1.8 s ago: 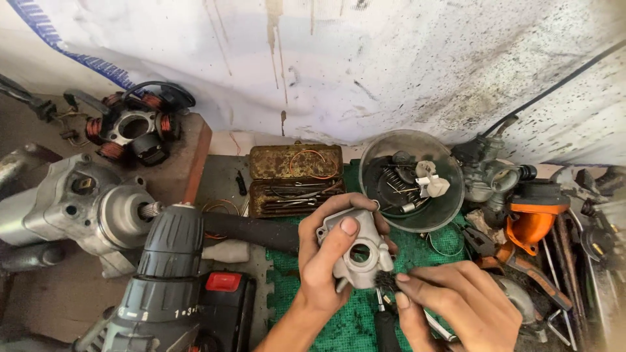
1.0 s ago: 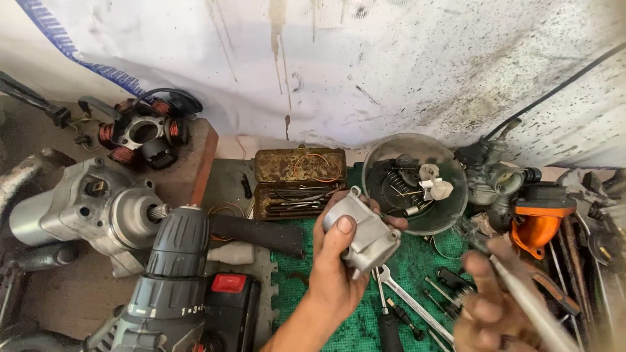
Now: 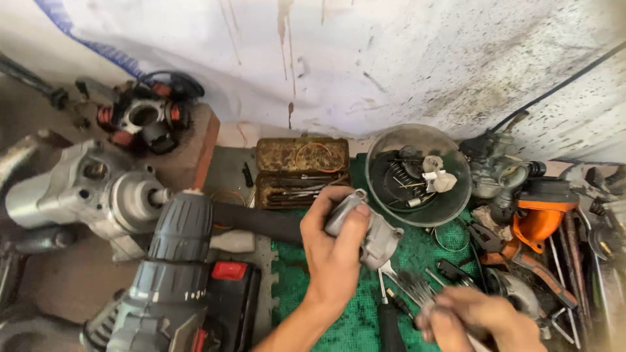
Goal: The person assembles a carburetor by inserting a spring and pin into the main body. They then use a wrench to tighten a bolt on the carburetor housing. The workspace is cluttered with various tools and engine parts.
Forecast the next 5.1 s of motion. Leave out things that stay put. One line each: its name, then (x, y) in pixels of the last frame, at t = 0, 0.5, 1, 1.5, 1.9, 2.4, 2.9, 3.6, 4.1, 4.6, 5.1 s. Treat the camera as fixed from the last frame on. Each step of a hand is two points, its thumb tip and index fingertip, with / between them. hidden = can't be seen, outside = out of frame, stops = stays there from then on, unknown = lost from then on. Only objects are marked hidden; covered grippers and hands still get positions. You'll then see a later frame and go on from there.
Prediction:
silver carburetor float bowl: (368, 233) (369, 232) (373, 230) (393, 249) (418, 245) (363, 233) (351, 240) stops
small white-handled cleaning brush: (442, 315) (484, 283) (457, 307) (476, 290) (474, 265) (436, 293) (434, 309) (415, 306) (396, 311) (403, 319) (406, 298)
left hand: (361, 209)/(358, 202) (368, 212)/(365, 208) (370, 210)/(366, 207) (403, 213)/(393, 201) (423, 251)/(413, 209) (370, 205)/(373, 201) (345, 211)/(349, 206) (346, 209)/(355, 211) (345, 206)/(350, 210) (334, 200)/(349, 205) (338, 205)/(357, 208)
right hand: (443, 305)/(448, 305) (442, 249)/(451, 270) (428, 273)/(445, 291) (453, 257)/(450, 243) (458, 229)/(458, 228) (422, 278)/(444, 263) (384, 304)/(396, 303) (391, 281)/(401, 277) (376, 293)/(387, 293) (387, 298)/(391, 295) (388, 281)/(399, 280)

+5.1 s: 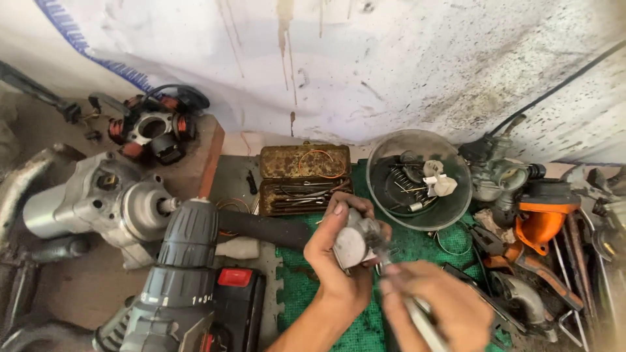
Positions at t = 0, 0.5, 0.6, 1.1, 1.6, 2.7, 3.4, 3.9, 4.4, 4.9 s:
silver carburetor float bowl: (355, 242) (357, 232) (363, 234) (358, 235) (361, 248) (363, 243) (388, 242) (388, 243) (378, 238) (369, 236)
small white-handled cleaning brush: (406, 298) (485, 288) (475, 293) (467, 297) (419, 305) (474, 299) (457, 318) (461, 308) (461, 309) (427, 306)
left hand: (338, 206)/(357, 210) (333, 196)/(360, 201) (335, 193)/(369, 205) (299, 196)/(366, 197) (354, 233)/(362, 210) (347, 213)/(362, 210) (382, 220)/(402, 220) (380, 231)/(400, 220) (373, 227)/(378, 210) (365, 226)/(361, 202)
right hand: (388, 281)/(398, 281) (478, 280)/(496, 273) (465, 286)/(485, 276) (453, 290)/(476, 280) (412, 307)/(413, 304) (462, 269)/(465, 284) (421, 308)/(431, 294) (430, 296)/(439, 292) (430, 290)/(445, 290) (417, 296)/(440, 306)

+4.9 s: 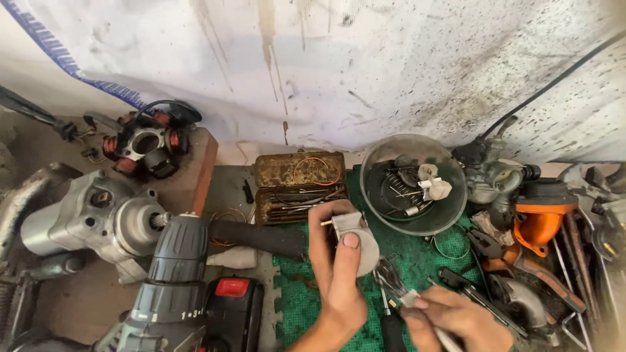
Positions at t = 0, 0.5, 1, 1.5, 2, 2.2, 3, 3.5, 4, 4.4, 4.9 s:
silver carburetor float bowl: (357, 244) (363, 251) (366, 252) (359, 253) (358, 248) (369, 254) (370, 251) (370, 250) (369, 249) (371, 251) (376, 257)
small white-handled cleaning brush: (421, 312) (452, 319) (475, 285) (434, 313) (423, 321) (460, 320) (494, 267) (473, 299) (475, 305) (471, 290) (470, 294)
left hand: (352, 235)/(349, 210) (359, 241)/(359, 217) (359, 243)/(366, 220) (344, 233)/(371, 222) (340, 215)/(371, 222) (355, 219)/(389, 226) (357, 229)/(378, 225) (361, 239)/(369, 222) (362, 236)/(368, 221) (365, 239)/(370, 220) (371, 250)/(381, 226)
right hand: (411, 302)/(434, 311) (438, 308)/(454, 312) (441, 272)/(453, 281) (411, 288)/(431, 292) (401, 318)/(413, 308) (424, 312)/(440, 298) (454, 246)/(459, 256) (441, 278)/(447, 282) (436, 283)/(440, 288) (435, 278)/(435, 282) (434, 281)/(445, 292)

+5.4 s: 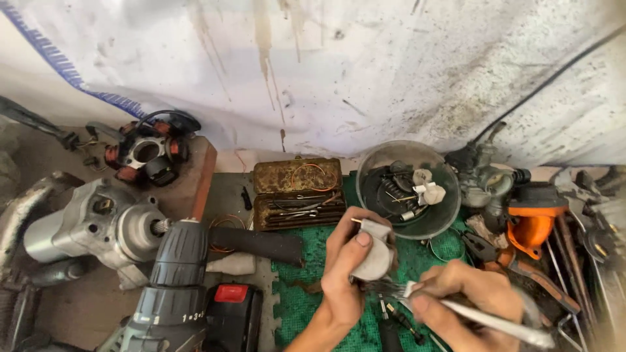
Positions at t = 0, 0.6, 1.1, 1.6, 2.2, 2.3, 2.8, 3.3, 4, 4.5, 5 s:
silver carburetor float bowl: (374, 251) (369, 238) (383, 262) (387, 267) (397, 282) (398, 272) (365, 242) (358, 235) (354, 235) (351, 231) (356, 236)
small white-handled cleaning brush: (457, 308) (479, 286) (492, 280) (433, 308) (462, 284) (465, 267) (461, 295) (462, 304) (428, 299) (394, 316) (421, 300)
left hand: (364, 237)/(381, 227) (357, 230)/(377, 219) (358, 211)/(406, 230) (362, 227)/(409, 227) (376, 226)/(412, 238) (350, 216)/(412, 236) (359, 218)/(365, 219) (363, 231)/(365, 208) (334, 209)/(349, 191) (325, 213)/(333, 190) (330, 215)/(338, 190)
right hand: (419, 299)/(432, 302) (459, 277)/(453, 260) (455, 272)/(456, 260) (411, 290)/(429, 283) (421, 283)/(426, 245) (427, 272)/(439, 234) (456, 293)/(470, 270) (451, 293)/(476, 294) (418, 286)/(438, 298) (382, 300)/(399, 315) (414, 285)/(431, 297)

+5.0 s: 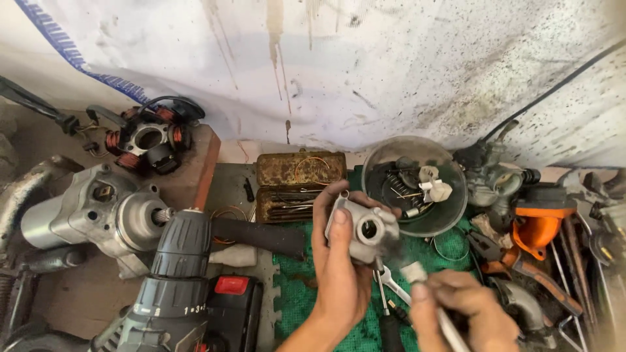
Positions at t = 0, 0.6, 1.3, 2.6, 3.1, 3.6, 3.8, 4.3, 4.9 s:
silver carburetor float bowl: (365, 231) (366, 234) (367, 239) (360, 248) (363, 251) (364, 253) (365, 251) (361, 252) (357, 252)
small white-handled cleaning brush: (428, 298) (414, 308) (416, 311) (420, 308) (420, 312) (396, 320) (410, 315) (395, 318) (425, 304)
left hand: (339, 209)/(347, 184) (339, 207)/(351, 185) (342, 209)/(359, 191) (341, 211)/(356, 210) (350, 218)/(362, 210) (352, 217)/(363, 215) (352, 218)/(364, 213) (347, 218)/(359, 213) (339, 224)/(350, 211)
right hand: (422, 283)/(438, 295) (398, 294)/(424, 321) (407, 291)/(432, 317) (414, 292)/(437, 312) (413, 306)/(442, 327) (395, 320)/(428, 341) (404, 314)/(420, 331) (398, 316)/(424, 336) (415, 302)/(436, 321)

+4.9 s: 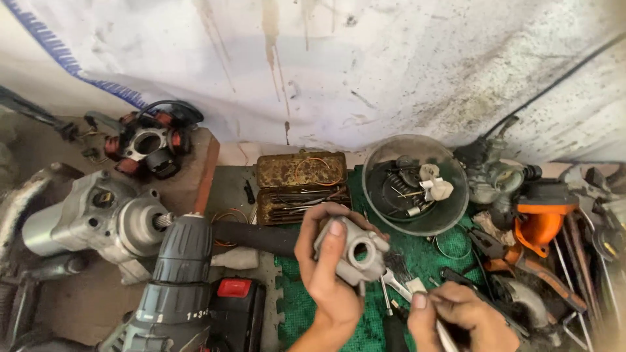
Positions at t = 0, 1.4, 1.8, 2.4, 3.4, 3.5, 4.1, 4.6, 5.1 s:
silver carburetor float bowl: (354, 253) (389, 246) (372, 247) (368, 243) (370, 253) (369, 245) (380, 250) (376, 250) (374, 246)
small white-handled cleaning brush: (424, 303) hidden (438, 310) (438, 307) (419, 308) (435, 304) (437, 310) (423, 312) (443, 312)
left hand: (336, 226)/(347, 213) (343, 229)/(376, 197) (334, 205)/(368, 212) (336, 211)/(363, 215) (335, 218)/(363, 219) (332, 216)/(357, 214) (344, 211)/(370, 220) (338, 212)/(366, 217) (341, 208)/(369, 214)

